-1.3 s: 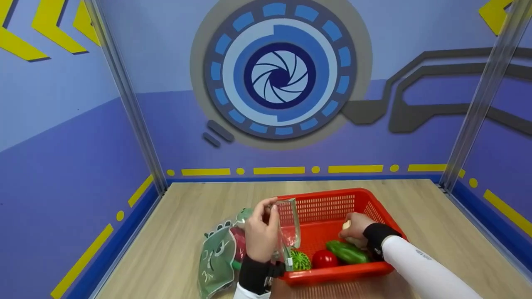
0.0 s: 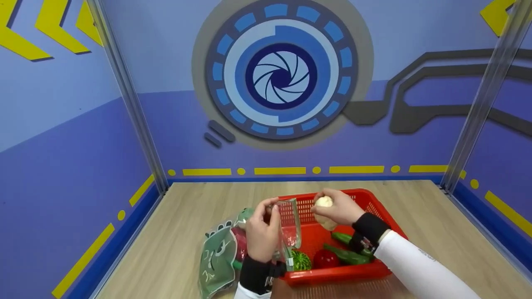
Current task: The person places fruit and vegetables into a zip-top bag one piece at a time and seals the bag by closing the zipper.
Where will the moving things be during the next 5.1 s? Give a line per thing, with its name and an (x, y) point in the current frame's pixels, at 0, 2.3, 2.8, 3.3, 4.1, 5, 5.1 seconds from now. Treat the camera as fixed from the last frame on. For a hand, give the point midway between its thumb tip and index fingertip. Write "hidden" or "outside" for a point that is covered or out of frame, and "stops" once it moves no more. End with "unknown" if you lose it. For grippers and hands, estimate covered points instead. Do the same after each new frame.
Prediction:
cream-white toy vegetable: (325, 213) hidden hidden (240, 252) stops

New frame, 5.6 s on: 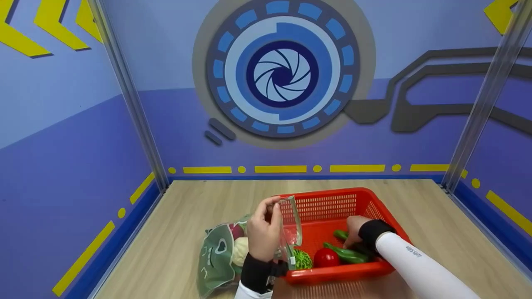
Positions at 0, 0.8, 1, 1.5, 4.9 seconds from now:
green toy cucumber: (349, 239) (345, 214) (344, 212) (334, 205) hidden
right hand: (351, 246) (343, 217) (342, 215) (330, 210) unknown

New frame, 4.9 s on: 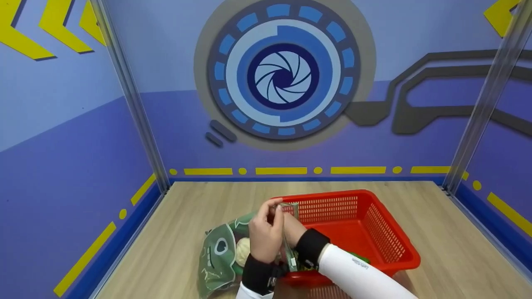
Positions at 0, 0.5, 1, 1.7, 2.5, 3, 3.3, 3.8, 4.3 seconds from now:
green toy pepper: (358, 257) (358, 257) (358, 257) (358, 257) (346, 254) (350, 236) (343, 215) (333, 208) (305, 219)

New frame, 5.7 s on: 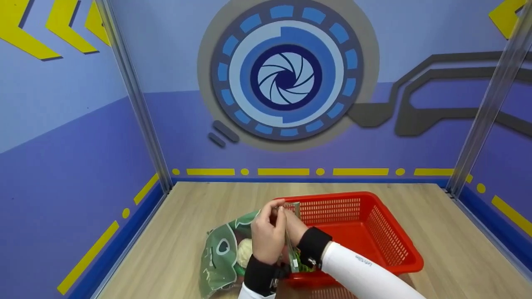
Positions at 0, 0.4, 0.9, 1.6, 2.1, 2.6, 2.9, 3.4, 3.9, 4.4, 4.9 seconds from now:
bumpy bright green toy vegetable: (303, 265) (303, 265) (303, 265) (303, 265) (303, 265) (303, 265) (303, 265) (303, 261) (306, 248) (315, 233) (312, 210)

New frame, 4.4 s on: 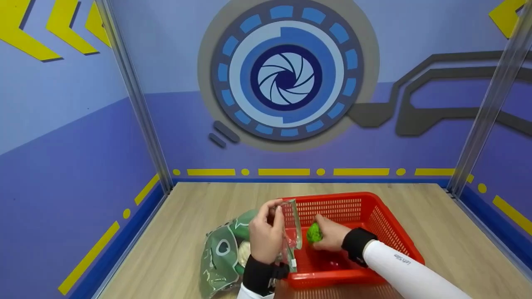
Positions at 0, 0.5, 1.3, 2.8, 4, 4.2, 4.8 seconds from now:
bumpy bright green toy vegetable: (315, 233) (312, 211) (287, 223) (241, 232) stops
right hand: (316, 238) (309, 213) (280, 226) (272, 227) (320, 250) (322, 257) (328, 265)

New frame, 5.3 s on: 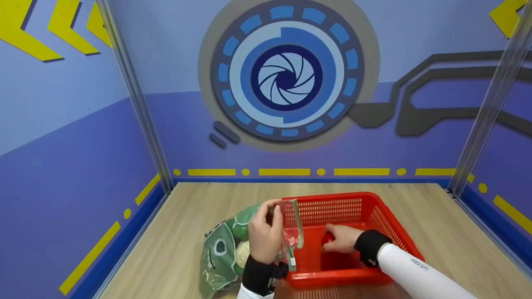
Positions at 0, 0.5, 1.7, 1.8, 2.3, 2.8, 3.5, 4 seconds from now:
green printed zip-top bag: (235, 250) (236, 249) (235, 250) (236, 250) (236, 251) (236, 250) (249, 217) (247, 219)
cream-white toy vegetable: (243, 253) (243, 253) (243, 253) (243, 253) (243, 253) (243, 253) (240, 233) (238, 234)
bumpy bright green toy vegetable: (241, 231) (241, 231) (241, 231) (241, 231) (241, 231) (241, 231) (235, 201) (233, 200)
red toy tomato: (331, 241) (322, 219) (284, 227) hidden hidden hidden (267, 225) (263, 231)
left hand: (283, 208) (284, 208) (283, 207) (283, 207) (285, 209) (283, 207) (226, 168) (222, 195)
right hand: (327, 247) (316, 219) (279, 234) (279, 238) (281, 244) (296, 227) (280, 180) (273, 176)

